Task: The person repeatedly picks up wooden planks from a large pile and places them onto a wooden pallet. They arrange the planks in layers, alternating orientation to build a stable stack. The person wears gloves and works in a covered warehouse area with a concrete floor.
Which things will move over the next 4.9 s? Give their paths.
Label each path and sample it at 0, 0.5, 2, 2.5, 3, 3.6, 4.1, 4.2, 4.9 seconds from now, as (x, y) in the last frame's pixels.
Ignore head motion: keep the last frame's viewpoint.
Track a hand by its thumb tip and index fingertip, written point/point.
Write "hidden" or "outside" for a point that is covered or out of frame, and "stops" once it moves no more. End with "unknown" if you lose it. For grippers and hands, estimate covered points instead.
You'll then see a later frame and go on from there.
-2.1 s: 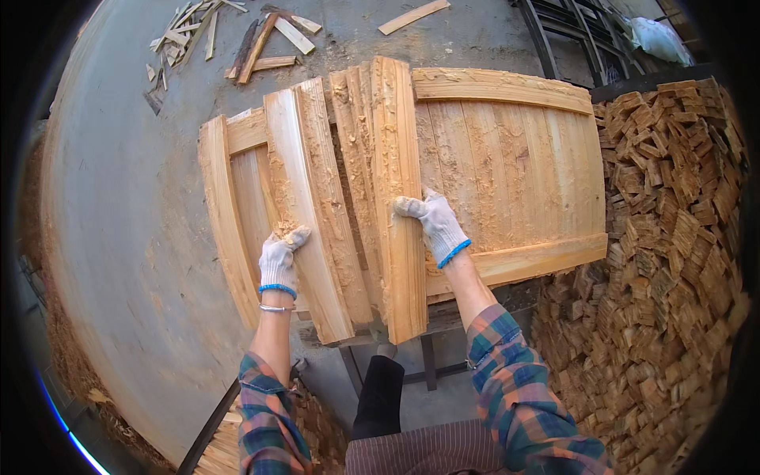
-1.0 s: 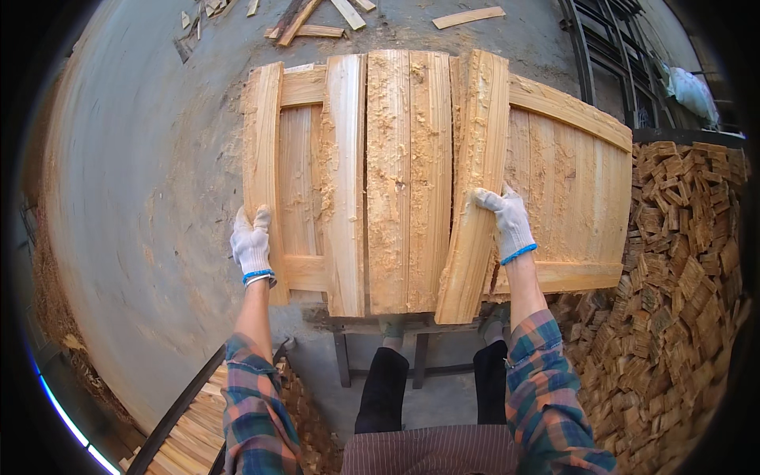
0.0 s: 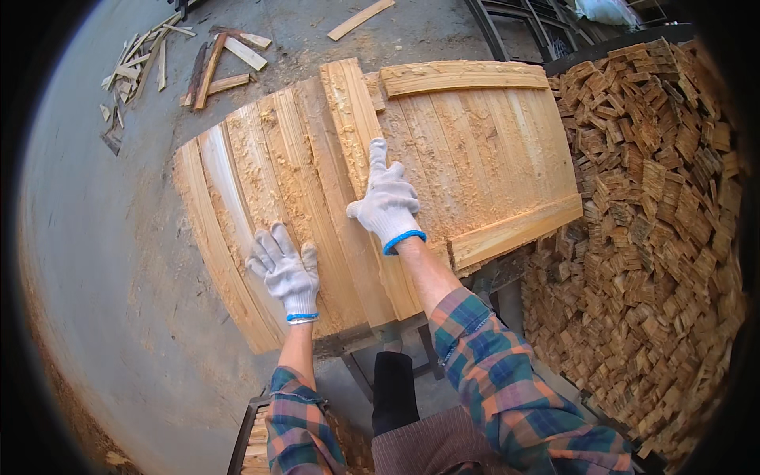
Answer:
left hand: (310, 245)/(272, 227) (311, 248)/(275, 230) (521, 142)/(503, 93) unknown
right hand: (352, 214)/(387, 144) (373, 187)/(393, 151) (658, 334)/(674, 307) unknown

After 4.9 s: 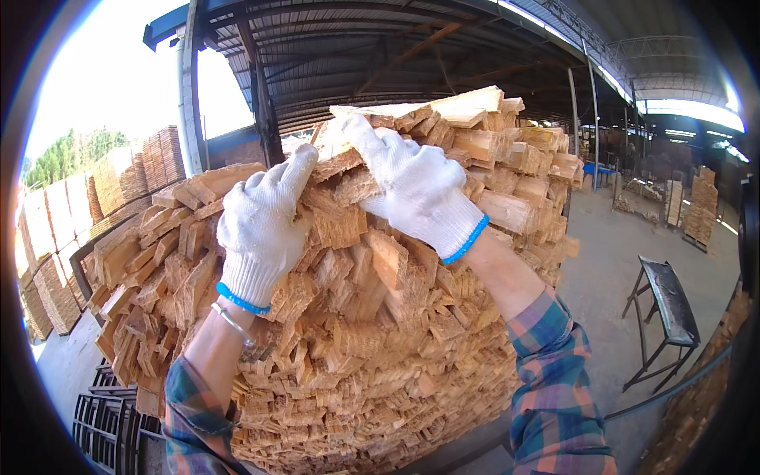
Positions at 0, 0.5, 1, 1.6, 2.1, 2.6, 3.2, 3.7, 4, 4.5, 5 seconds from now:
bundle of wooden planks: (344, 166) (343, 158) (336, 167) (348, 237) (356, 352) outside outside outside outside outside outside
yellowish knotted plank: hidden hidden hidden hidden hidden outside (328, 465) outside outside outside outside
left hand: (299, 210)/(307, 151) (220, 178)/(216, 170) (239, 182)/(295, 177) (259, 271)/(283, 253) (353, 463)/(305, 405) outside outside outside outside outside outside
right hand: (380, 186)/(362, 123) (410, 89)/(418, 99) (370, 102)/(385, 95) (415, 174)/(403, 174) (410, 380)/(398, 373) outside outside outside outside outside outside

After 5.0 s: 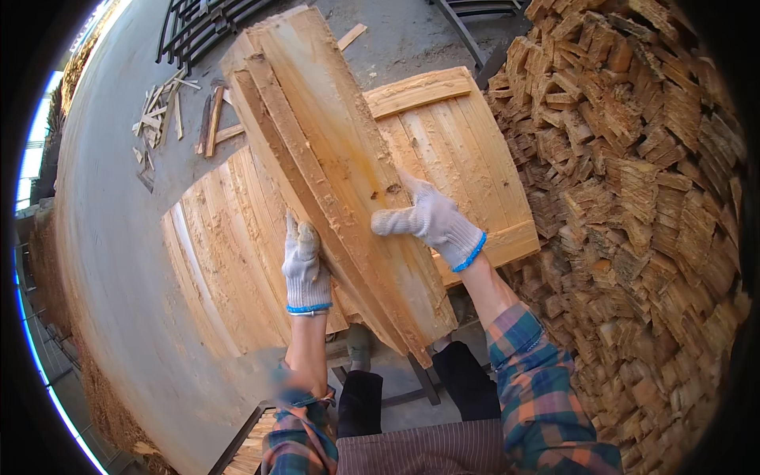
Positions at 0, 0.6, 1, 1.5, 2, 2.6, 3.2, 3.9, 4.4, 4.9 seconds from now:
bundle of wooden planks: (332, 196) (308, 138) (333, 113) (389, 210) (364, 215) (366, 209) (371, 206) (384, 204) (368, 208) (368, 208)
yellowish knotted plank: (356, 178) (370, 141) (385, 94) (429, 194) (466, 181) (426, 186) (419, 188) (483, 172) (464, 189) (456, 179)
left hand: (291, 225)/(300, 208) (303, 231)/(302, 222) (337, 225)/(341, 223) (354, 228)/(363, 224) (339, 221)/(330, 223) (354, 218)/(337, 220) (358, 224)/(333, 213) (345, 237)/(328, 225) (315, 258)/(281, 242) (318, 253)/(285, 239)
right hand: (378, 217)/(384, 163) (393, 199)/(390, 151) (405, 187)/(411, 146) (420, 192)/(432, 184) (463, 178)/(466, 176) (414, 211)/(458, 160) (423, 197)/(444, 165) (484, 166)/(488, 157) (466, 178)/(476, 172) (442, 207)/(472, 154)

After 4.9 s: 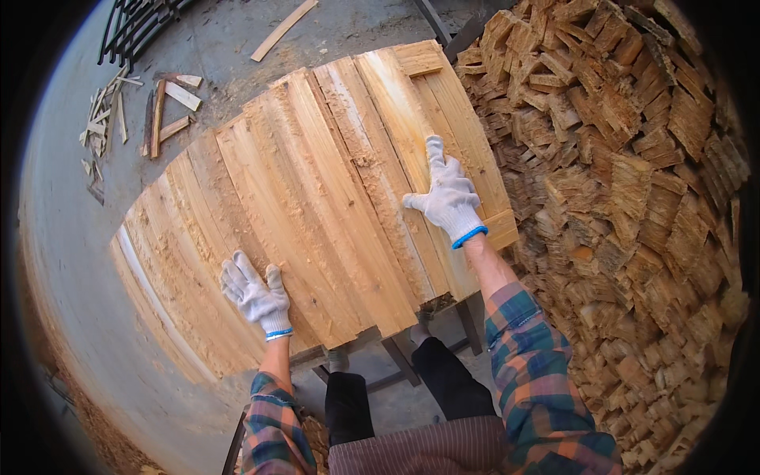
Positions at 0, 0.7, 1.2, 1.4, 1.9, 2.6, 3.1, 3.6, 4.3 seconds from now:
bundle of wooden planks: (327, 208) (327, 208) (327, 208) (327, 208) (327, 208) (327, 208) (327, 208) (364, 192) (389, 168)
yellowish knotted plank: (422, 166) (298, 209) (147, 224) (142, 218) (203, 325) (240, 351) stops
plain wooden plank: hidden (303, 224) (160, 220) (156, 213) (157, 201) stops
left hand: (275, 266)/(237, 255) (261, 282)/(224, 271) (173, 321)/(158, 331) (174, 323)/(159, 332) (162, 364)/(166, 354) (182, 361)/(175, 365) (146, 295)/(142, 305) (200, 288)/(175, 279) (304, 259)/(262, 246)
right hand: (410, 202)/(441, 140) (310, 264)/(298, 181) (162, 213)/(134, 208) (161, 206)/(134, 204) (220, 330)/(186, 315) (237, 331)/(214, 300) (353, 211)/(360, 158) (344, 217)/(366, 162) (430, 161)/(433, 132)

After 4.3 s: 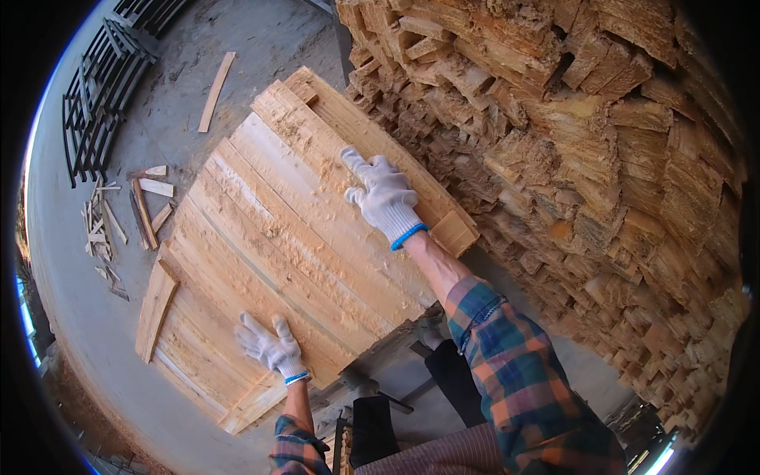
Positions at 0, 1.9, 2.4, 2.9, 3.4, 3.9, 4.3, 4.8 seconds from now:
bundle of wooden planks: (309, 220) (352, 290) (352, 290) (352, 290) hidden hidden hidden hidden

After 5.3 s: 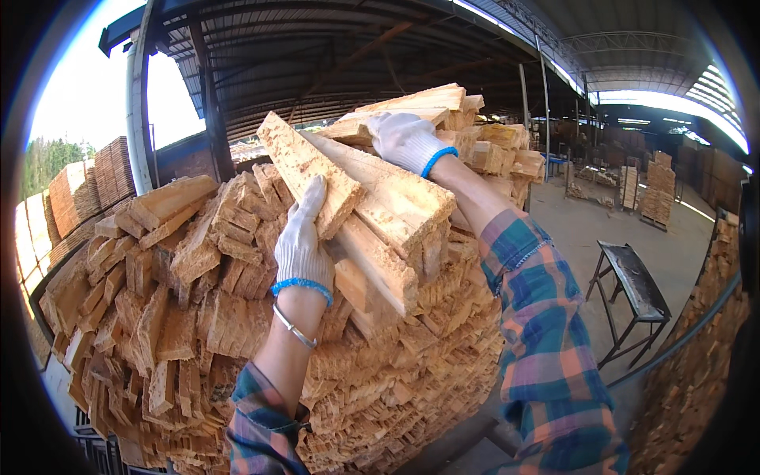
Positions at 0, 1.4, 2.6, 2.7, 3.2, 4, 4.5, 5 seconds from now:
bundle of wooden planks: (362, 202) (358, 209) (359, 370) (351, 381) outside outside hidden hidden
left hand: (318, 181)/(321, 185) (307, 202)/(321, 193) (343, 433)/(298, 395) (347, 459)/(293, 408) outside outside unknown
right hand: (380, 135)/(378, 130) (394, 164)/(381, 178) (403, 390)/(373, 380) (394, 400)/(364, 389) outside outside unknown

